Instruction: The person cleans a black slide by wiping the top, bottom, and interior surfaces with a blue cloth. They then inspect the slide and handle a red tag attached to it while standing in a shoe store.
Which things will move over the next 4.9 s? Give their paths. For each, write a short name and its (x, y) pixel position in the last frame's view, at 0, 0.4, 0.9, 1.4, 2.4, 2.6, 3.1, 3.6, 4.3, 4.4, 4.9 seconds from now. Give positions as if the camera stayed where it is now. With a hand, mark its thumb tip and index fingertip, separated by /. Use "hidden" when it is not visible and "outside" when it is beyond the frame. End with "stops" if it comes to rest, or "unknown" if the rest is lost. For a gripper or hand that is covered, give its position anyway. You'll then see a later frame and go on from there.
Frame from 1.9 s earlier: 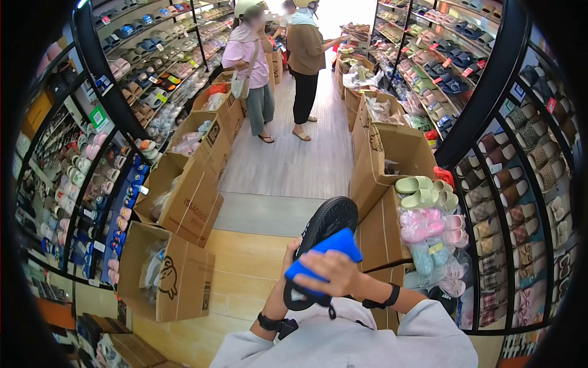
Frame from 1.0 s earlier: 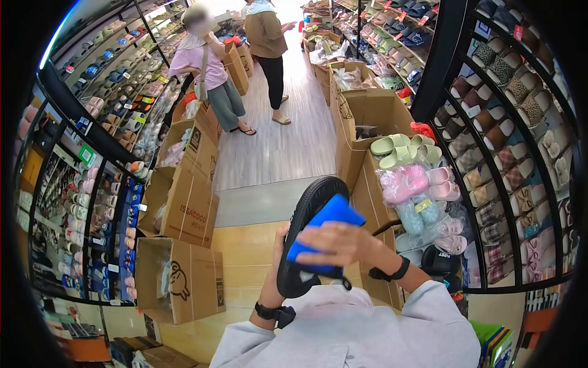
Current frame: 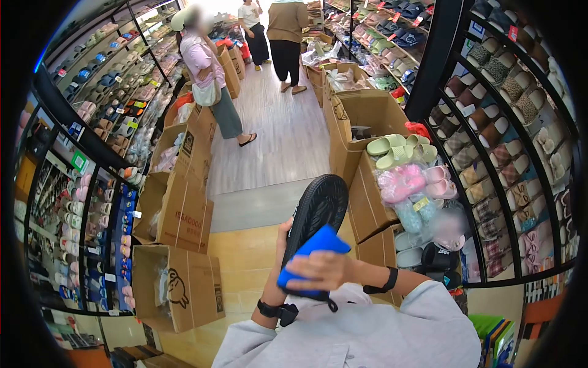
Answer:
black slide sandal: (314, 230) (297, 241) (288, 244) (291, 240) (309, 255) (307, 262) (330, 271) (347, 268) stops
blue cleaning cloth: (314, 260) (323, 210) (309, 216) (299, 253) (309, 291) (330, 253) (330, 301) (339, 302) (357, 285) (354, 289) (357, 285)
left hand: (285, 222)/(314, 222) (273, 230)/(299, 233) (265, 232)/(294, 233) (265, 229)/(294, 232) (279, 246)/(308, 247) (279, 249)/(309, 246) (304, 266)/(328, 263) (321, 256)/(346, 260) (332, 261)/(352, 252) (332, 258)/(355, 252) (325, 254)/(353, 255)
right hand: (309, 279)/(290, 280) (306, 235)/(301, 210) (299, 243)/(284, 228) (297, 270)/(278, 274) (307, 304)/(287, 309) (325, 271)/(308, 269) (326, 316)/(307, 323) (334, 317)/(314, 325) (347, 304)/(330, 305) (344, 307)/(326, 307) (346, 302)/(329, 302)

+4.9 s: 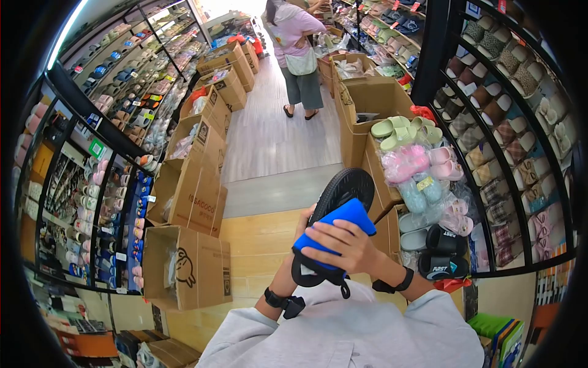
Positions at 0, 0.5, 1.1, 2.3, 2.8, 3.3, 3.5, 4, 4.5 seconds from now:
black slide sandal: (332, 226) (328, 216) (313, 202) (300, 215) (299, 216) (296, 217) (305, 216) (299, 217) (298, 219)
blue cleaning cloth: (334, 236) (323, 231) (314, 209) (290, 227) (303, 215) (310, 213) (297, 241) stops
left hand: (306, 206)/(337, 211) (302, 197)/(332, 201) (289, 185)/(317, 187) (271, 196)/(301, 198) (270, 203)/(297, 201) (279, 214)/(299, 203) (279, 197)/(310, 202) (271, 198)/(300, 199) (271, 198)/(302, 201)
right hand: (324, 255)/(303, 250) (314, 250)/(294, 244) (305, 229)/(286, 225) (280, 245)/(258, 237) (291, 233)/(272, 219) (297, 231)/(280, 216) (292, 258)/(269, 256) (289, 260)/(267, 259) (288, 254)/(267, 253)

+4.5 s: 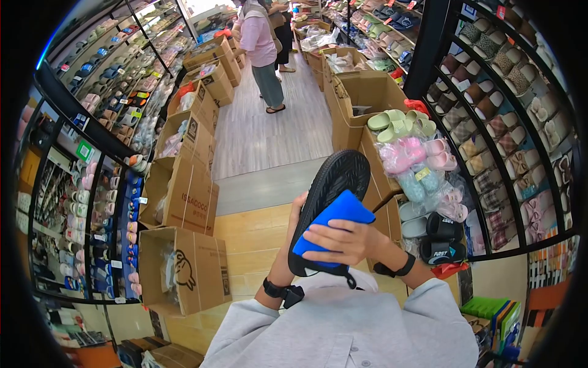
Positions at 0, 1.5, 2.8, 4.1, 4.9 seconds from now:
black slide sandal: (328, 212) (334, 213) (374, 205) (413, 182) (429, 173)
blue cleaning cloth: (333, 229) (322, 242) (387, 206) (449, 177) (418, 176)
left hand: (300, 193)/(329, 194) (303, 202)/(328, 203) (355, 186)/(380, 198) (412, 163)/(420, 180) (421, 168)/(426, 153)
right hand: (324, 247)/(305, 249) (314, 262)/(295, 260) (378, 226)/(367, 218) (431, 174)/(450, 164) (406, 184)/(394, 168)

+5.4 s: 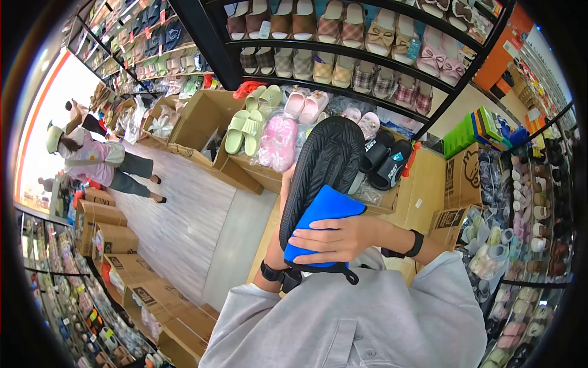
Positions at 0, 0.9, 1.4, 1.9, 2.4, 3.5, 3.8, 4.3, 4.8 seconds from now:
black slide sandal: (322, 186) (317, 193) (309, 196) (302, 199) (300, 200) (225, 237) (211, 245) (195, 229) (219, 203)
blue cleaning cloth: (324, 228) (351, 184) (343, 183) (328, 179) (333, 174) (211, 222) (203, 259) (191, 253) (193, 192)
left hand: (311, 190)/(302, 164) (320, 212)/(301, 169) (300, 200)/(300, 175) (288, 198)/(294, 183) (301, 205)/(295, 180) (223, 242)/(217, 225) (192, 245)/(200, 234) (180, 243)/(191, 226) (203, 224)/(210, 212)
right hand: (320, 251)/(296, 256) (330, 211)/(326, 185) (322, 210)/(315, 184) (311, 203)/(296, 180) (310, 205)/(305, 171) (216, 255)/(194, 237) (214, 275)/(198, 282) (205, 272)/(189, 282) (205, 222)/(183, 216)

